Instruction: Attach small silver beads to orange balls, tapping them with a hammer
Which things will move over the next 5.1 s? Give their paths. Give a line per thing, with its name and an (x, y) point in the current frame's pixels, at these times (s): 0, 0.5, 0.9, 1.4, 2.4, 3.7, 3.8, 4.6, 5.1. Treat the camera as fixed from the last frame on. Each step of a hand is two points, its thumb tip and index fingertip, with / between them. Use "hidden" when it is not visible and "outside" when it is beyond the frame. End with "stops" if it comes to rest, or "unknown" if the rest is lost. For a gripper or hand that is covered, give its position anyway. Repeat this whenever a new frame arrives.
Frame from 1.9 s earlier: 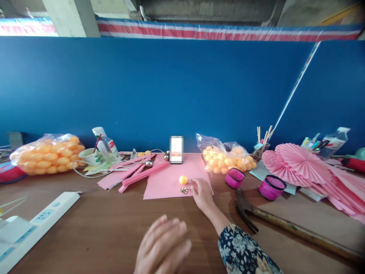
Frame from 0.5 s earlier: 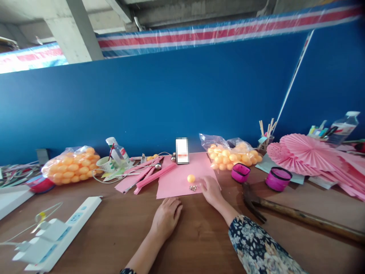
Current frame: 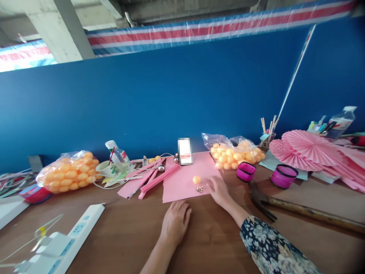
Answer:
orange ball with silver beads: (197, 180) (197, 180) (197, 180) (197, 180) (197, 180) (197, 180) (197, 180) (192, 176) (186, 176)
left hand: (188, 209)/(191, 207) (187, 208)/(189, 203) (188, 209)/(189, 202) (188, 209)/(190, 201) (189, 207)/(192, 202) (188, 212)/(191, 207) (187, 212)/(190, 207) (195, 176)/(192, 170) (183, 174)/(185, 171)

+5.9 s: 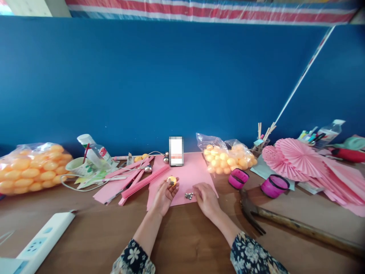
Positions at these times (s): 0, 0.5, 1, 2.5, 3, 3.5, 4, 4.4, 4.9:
orange ball with silver beads: (172, 181) (164, 177) (163, 163) (172, 179) (173, 181) (178, 182) (184, 185) stops
left hand: (171, 180)/(173, 178) (162, 175)/(166, 175) (158, 161)/(163, 161) (171, 175)/(171, 177) (175, 180)/(174, 178) (176, 183)/(174, 175) (184, 187)/(182, 178) (185, 187)/(186, 179) (186, 188)/(186, 180)
right hand: (198, 192)/(194, 189) (200, 189)/(197, 185) (157, 261)/(155, 239) (173, 218)/(172, 219) (197, 193)/(192, 193) (197, 190)/(195, 190) (195, 187)/(196, 187) (193, 189)/(192, 188) (193, 189)/(192, 189)

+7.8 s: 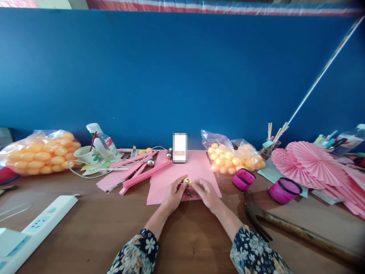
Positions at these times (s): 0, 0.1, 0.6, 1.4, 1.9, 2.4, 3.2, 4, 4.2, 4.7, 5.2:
orange ball with silver beads: (187, 182) (187, 182) (187, 182) (187, 181) (188, 181) (188, 181) (189, 181) (182, 179) (180, 177) (182, 178) (184, 178)
left hand: (187, 182)/(188, 176) (187, 182)/(188, 175) (187, 182)/(188, 175) (187, 182)/(188, 175) (187, 182)/(188, 175) (187, 182)/(188, 176) (187, 182)/(189, 176) (181, 177)/(180, 171) (180, 177)/(178, 170) (185, 181)/(180, 172) (187, 181)/(182, 171)
right hand: (194, 184)/(192, 188) (194, 184)/(192, 188) (193, 184)/(192, 188) (193, 184)/(192, 186) (193, 183)/(190, 185) (193, 183)/(190, 184) (193, 182)/(192, 180) (197, 182)/(195, 180) (199, 185)/(196, 185) (196, 189)/(194, 191) (201, 187)/(198, 183)

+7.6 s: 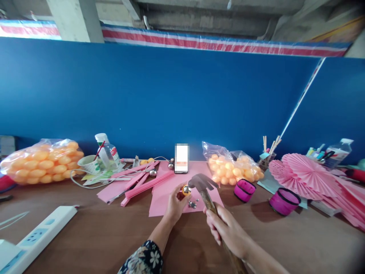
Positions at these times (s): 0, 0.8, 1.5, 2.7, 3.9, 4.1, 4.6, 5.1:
orange ball with silver beads: (186, 190) (185, 191) (186, 191) (183, 189) (183, 188) (179, 189) stops
claw hammer with wooden handle: (212, 213) (210, 214) (211, 215) (212, 215) (212, 214) (212, 214) (239, 230) (263, 238)
left hand: (191, 196)/(187, 184) (191, 195)/(187, 186) (192, 194)/(188, 187) (189, 194)/(184, 182) (189, 191)/(184, 182) (184, 189)/(180, 180) (180, 188)/(183, 185) (176, 185)/(182, 183)
right hand: (207, 208)/(205, 216) (205, 209)/(205, 217) (204, 211)/(203, 217) (205, 208)/(202, 213) (206, 208)/(204, 214) (207, 210)/(206, 217) (239, 237)/(237, 231) (271, 246)/(265, 236)

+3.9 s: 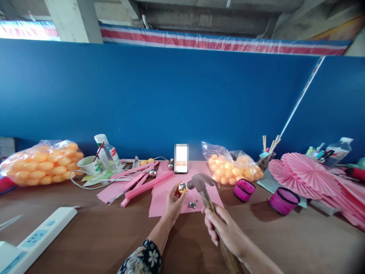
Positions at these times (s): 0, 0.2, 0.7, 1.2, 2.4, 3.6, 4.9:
claw hammer with wooden handle: (212, 214) (211, 214) (239, 230) (263, 238) (275, 226) stops
left hand: (188, 191)/(184, 182) (184, 189)/(180, 180) (180, 188)/(183, 185) (176, 185)/(182, 183) (177, 185)/(179, 180) (180, 187)/(180, 181) (191, 193)/(187, 185)
right hand: (206, 208)/(204, 214) (206, 210)/(206, 217) (239, 237)/(237, 231) (271, 245)/(265, 236) (267, 225)/(262, 215) (201, 198)/(198, 197) (200, 191)/(198, 194)

